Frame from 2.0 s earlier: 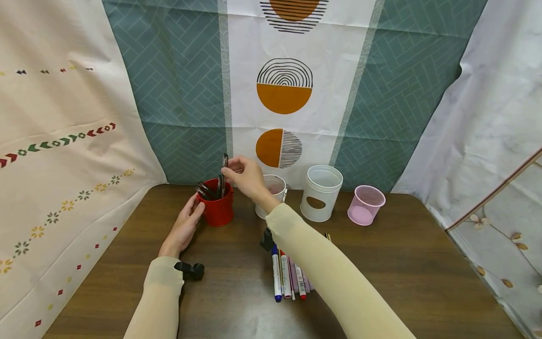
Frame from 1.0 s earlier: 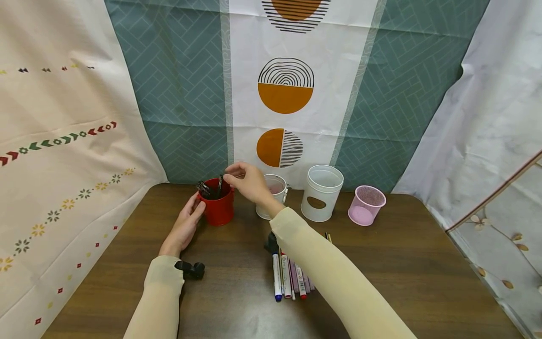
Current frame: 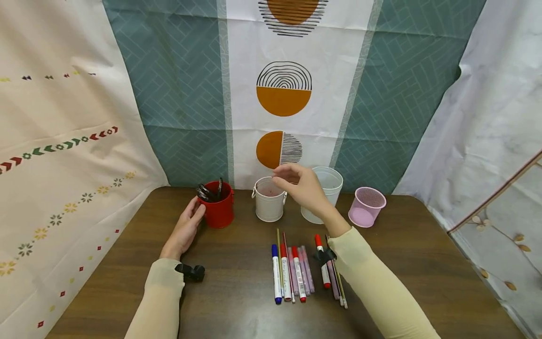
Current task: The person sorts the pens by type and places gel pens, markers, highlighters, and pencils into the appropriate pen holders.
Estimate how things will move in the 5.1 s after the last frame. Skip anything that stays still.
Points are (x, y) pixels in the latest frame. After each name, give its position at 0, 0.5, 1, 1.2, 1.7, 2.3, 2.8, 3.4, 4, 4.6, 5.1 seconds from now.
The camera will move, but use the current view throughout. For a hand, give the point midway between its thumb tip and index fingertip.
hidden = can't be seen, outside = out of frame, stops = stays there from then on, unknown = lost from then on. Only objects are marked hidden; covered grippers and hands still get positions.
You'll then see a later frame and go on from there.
left hand: (200, 199) (200, 199) (200, 200) (200, 199) (194, 191) (196, 179) (212, 176) (247, 184) (256, 187) stops
right hand: (271, 177) (304, 192) (314, 206) (313, 208) (312, 214) (309, 217) (307, 218) (308, 219) (308, 220) stops

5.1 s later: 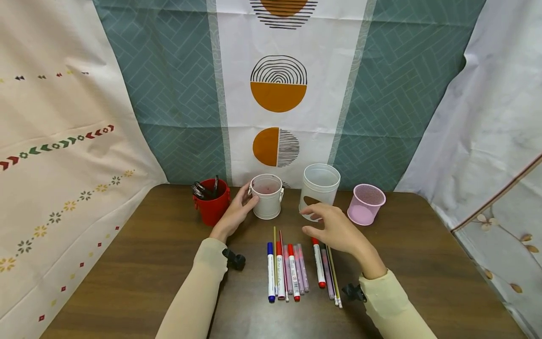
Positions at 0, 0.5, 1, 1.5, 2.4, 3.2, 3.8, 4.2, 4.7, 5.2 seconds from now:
white marker with blue cap: (271, 272) (271, 272) (271, 272) (270, 272) (267, 263) (276, 209) (278, 170) (268, 161) (264, 172) (258, 184)
right hand: (299, 222) (290, 232) (272, 255) (266, 267) (265, 262) (275, 212) (277, 173) (268, 163) (264, 172) (267, 174)

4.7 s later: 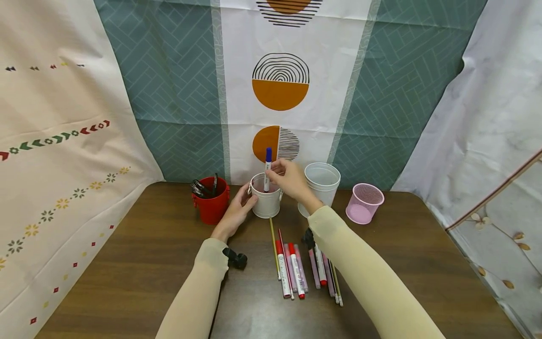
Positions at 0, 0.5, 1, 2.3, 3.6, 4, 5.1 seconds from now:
white marker with blue cap: (268, 170) (263, 183) stops
white marker with red cap: (283, 269) (283, 269) (283, 269) (278, 269) (281, 247) (282, 228) (278, 167)
right hand: (265, 171) (268, 172) (280, 187) (278, 265) (282, 249) (283, 232) (276, 171)

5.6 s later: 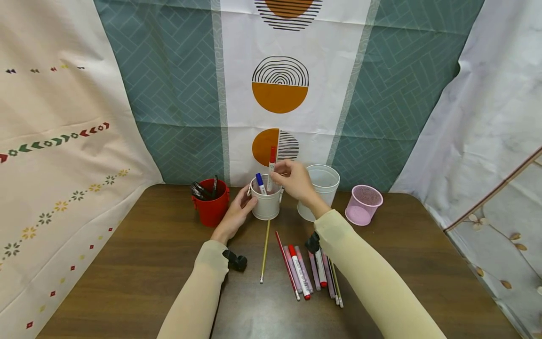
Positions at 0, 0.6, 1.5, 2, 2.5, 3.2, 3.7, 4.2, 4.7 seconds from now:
white marker with red cap: (271, 169) (260, 185) stops
white marker with red cap: (299, 272) (299, 272) (299, 272) (299, 272) (298, 271) (299, 271) (299, 261) (300, 241) (299, 203)
right hand: (269, 173) (270, 176) (304, 211) (300, 254) (296, 269) (299, 273) (300, 265) (298, 244) (297, 209)

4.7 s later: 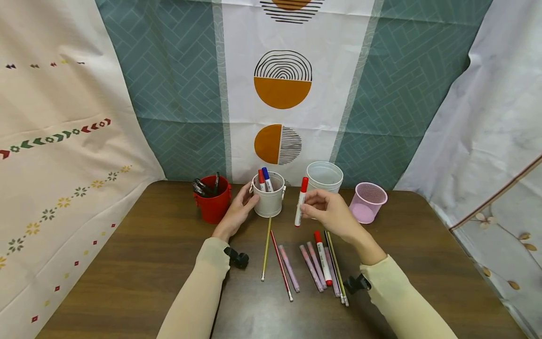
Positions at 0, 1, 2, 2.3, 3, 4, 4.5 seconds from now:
white marker with red cap: (302, 202) (280, 163) (266, 183) stops
right hand: (299, 207) (278, 166) (276, 175) (291, 186) (318, 233) (317, 248) (315, 249)

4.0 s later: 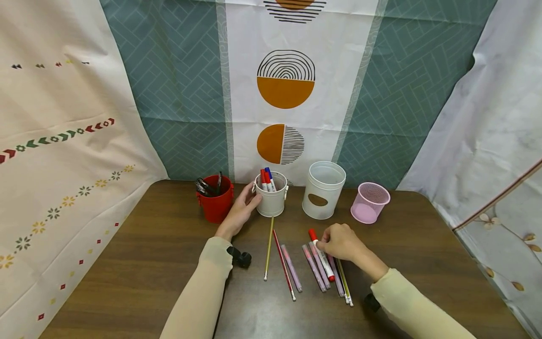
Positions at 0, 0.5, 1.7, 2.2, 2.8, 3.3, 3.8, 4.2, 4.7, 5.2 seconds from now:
white marker with red cap: (322, 255) (322, 254) (300, 190) (286, 167) (275, 168) (273, 172) (261, 183) stops
right hand: (320, 248) (317, 249) (298, 188) (285, 164) (273, 165) (271, 170) (274, 170) (294, 164) (334, 161) (345, 169)

